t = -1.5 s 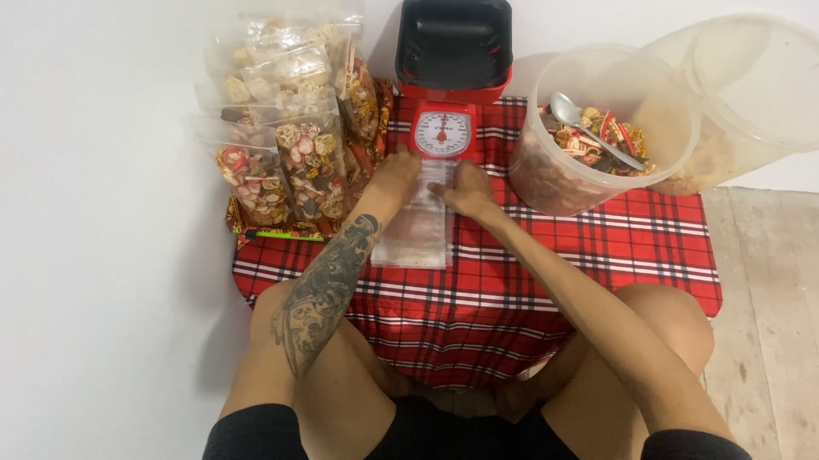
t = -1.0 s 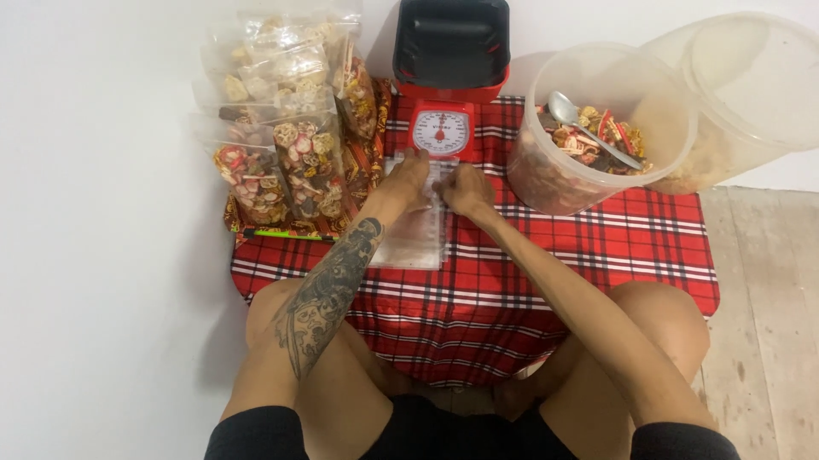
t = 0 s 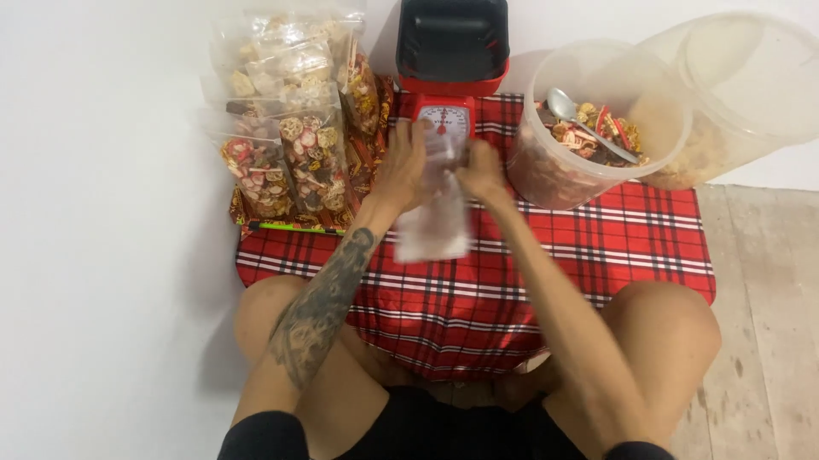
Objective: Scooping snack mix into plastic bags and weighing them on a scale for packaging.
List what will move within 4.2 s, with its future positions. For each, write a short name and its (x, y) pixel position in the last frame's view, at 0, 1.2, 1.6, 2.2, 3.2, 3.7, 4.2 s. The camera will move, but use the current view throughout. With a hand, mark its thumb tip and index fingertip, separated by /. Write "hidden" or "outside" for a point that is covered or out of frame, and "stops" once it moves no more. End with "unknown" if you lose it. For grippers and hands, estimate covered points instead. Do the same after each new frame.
stack of empty clear plastic bags: (433, 202) (458, 189) (440, 213) (430, 201) (451, 244) stops
clear zip plastic bag: hidden hidden hidden (388, 190) (449, 195) (460, 161) (457, 167)
left hand: (439, 193)/(428, 125) (418, 191)/(412, 182) (408, 174)/(406, 168) (390, 182)/(393, 183) (449, 155)/(452, 137) (514, 172)/(488, 160) (484, 182)/(472, 182)
right hand: (454, 167)/(458, 160) (485, 200)/(512, 182) (448, 217)/(455, 195) (448, 196)/(452, 200) (500, 170)/(481, 167) (519, 159)/(476, 143) (478, 171)/(469, 153)

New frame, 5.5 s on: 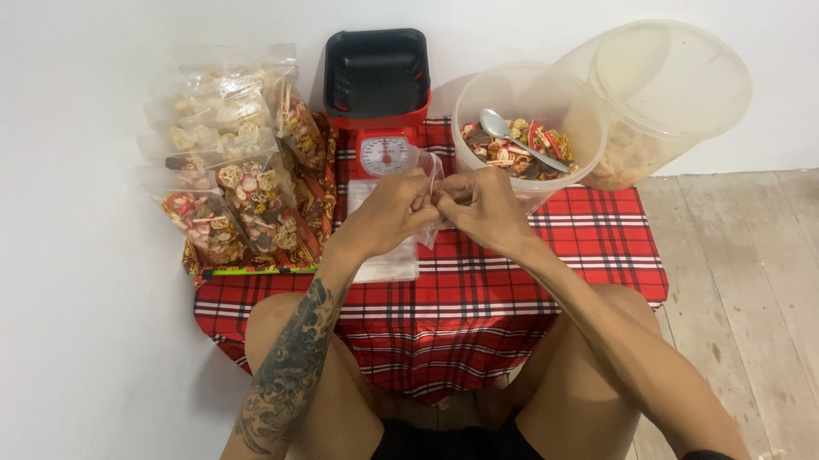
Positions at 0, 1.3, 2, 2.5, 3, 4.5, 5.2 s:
clear zip plastic bag: (422, 198) (429, 196) (433, 196) (438, 199) (436, 197) (431, 172) (432, 172)
left hand: (439, 217)/(412, 212) (446, 243)/(444, 133) (445, 245)/(445, 140) (454, 242)/(456, 143) (406, 237)/(410, 153) (461, 223)/(442, 120) (459, 216)/(441, 121)
right hand: (441, 195)/(429, 196) (457, 201)/(435, 186) (444, 213)/(435, 164) (438, 204)/(437, 192) (467, 215)/(473, 193) (556, 138)/(558, 132) (531, 154)/(522, 150)

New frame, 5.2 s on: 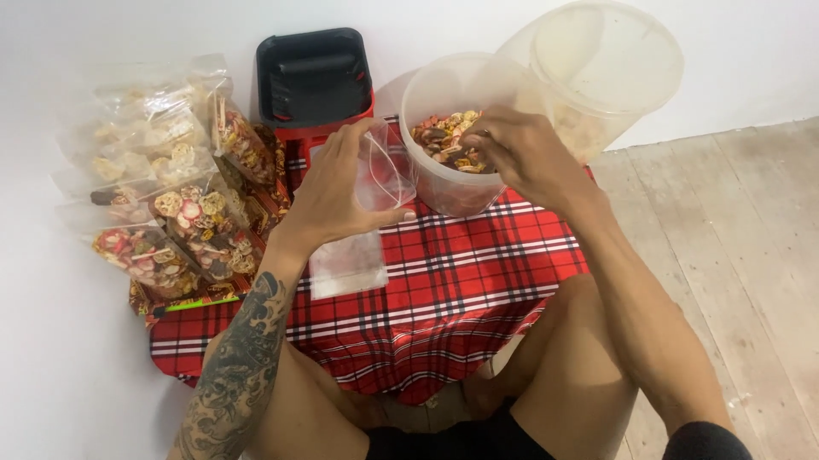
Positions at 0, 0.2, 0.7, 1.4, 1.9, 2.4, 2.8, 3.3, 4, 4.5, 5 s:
metal spoon: (473, 130) (475, 132) (518, 134) (499, 109) (484, 111) (498, 116) (499, 103) (501, 94) (502, 115) (516, 91) (483, 130)
right hand: (475, 146)/(466, 144) (488, 123)/(476, 119) (522, 83)/(530, 111) (528, 80)/(516, 96) (506, 82)/(498, 91) (532, 87)/(520, 101) (540, 68)/(524, 81) (547, 52)/(524, 69) (535, 86)/(522, 97) (548, 65)/(538, 69) (510, 99)/(495, 114)

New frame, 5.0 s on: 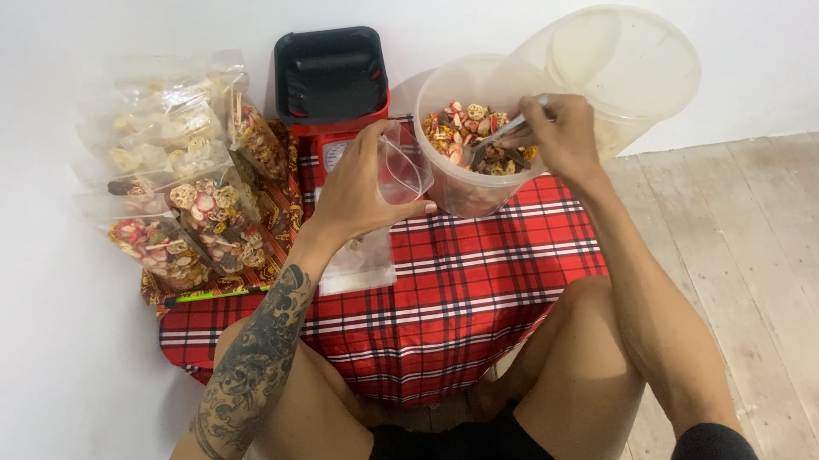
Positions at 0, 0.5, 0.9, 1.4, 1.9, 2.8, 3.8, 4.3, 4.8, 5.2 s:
metal spoon: (502, 132) (527, 110) (431, 148) (487, 111) (499, 132) (427, 148) (505, 129) (476, 119) (527, 84) (509, 108)
right hand: (530, 102)/(514, 116) (564, 82)/(548, 92) (441, 113)/(450, 149) (510, 87)/(503, 103) (528, 102)/(512, 118) (449, 119)/(440, 129) (549, 96)/(533, 111) (513, 81)/(496, 94) (547, 66)/(539, 64) (530, 87)/(523, 90)

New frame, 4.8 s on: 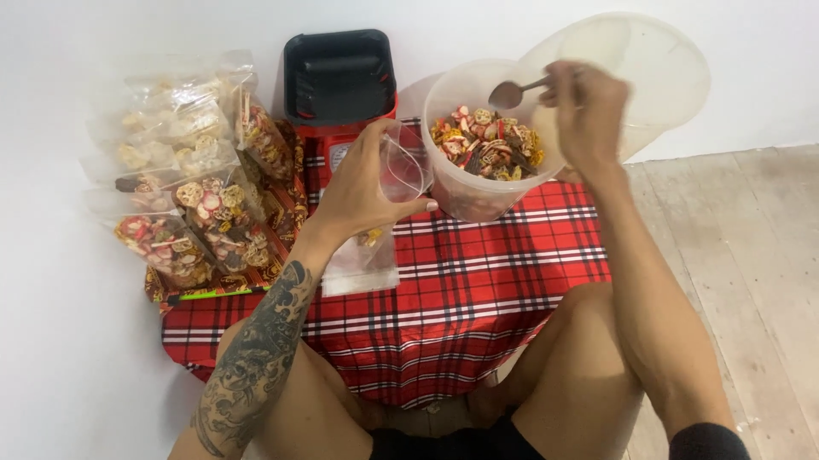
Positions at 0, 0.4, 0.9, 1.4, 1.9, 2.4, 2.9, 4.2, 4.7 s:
metal spoon: (531, 86) (513, 110) (537, 127) (544, 146) (526, 142) (530, 124) (443, 140) (522, 111) (494, 104)
right hand: (551, 68)/(544, 66) (534, 89)/(527, 91) (565, 94)/(557, 111) (555, 110)/(553, 126) (559, 112)/(541, 127) (581, 91)/(563, 104) (457, 122)/(474, 147) (563, 79)/(546, 90) (551, 64)/(524, 80)

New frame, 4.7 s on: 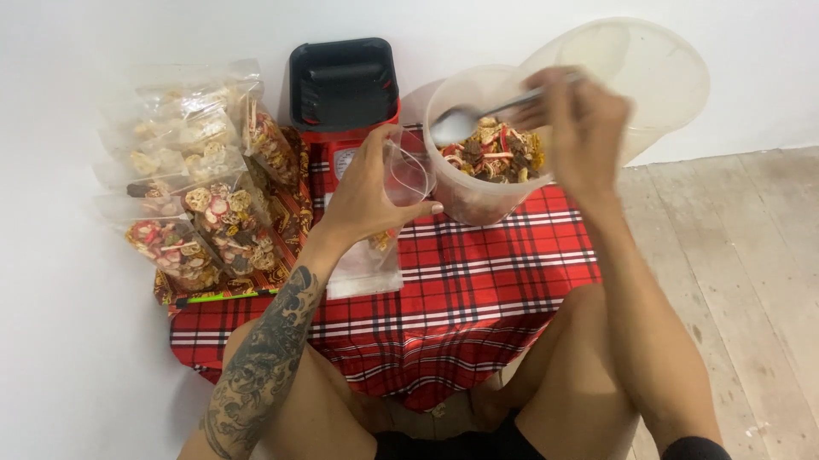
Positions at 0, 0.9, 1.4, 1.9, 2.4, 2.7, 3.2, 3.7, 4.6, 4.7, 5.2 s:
metal spoon: (496, 109) (516, 128) (481, 127) (504, 107) (498, 147) (510, 140) (526, 120) (441, 148) (499, 150) (505, 139) (527, 128)
right hand: (552, 70)/(526, 85) (555, 102)/(537, 114) (529, 93)/(504, 107) (524, 92)/(515, 93) (514, 119)/(503, 135) (539, 113)/(523, 127) (571, 94)/(553, 106) (455, 122)/(456, 142) (509, 120)/(496, 139) (532, 111)/(517, 126) (566, 99)/(550, 110)

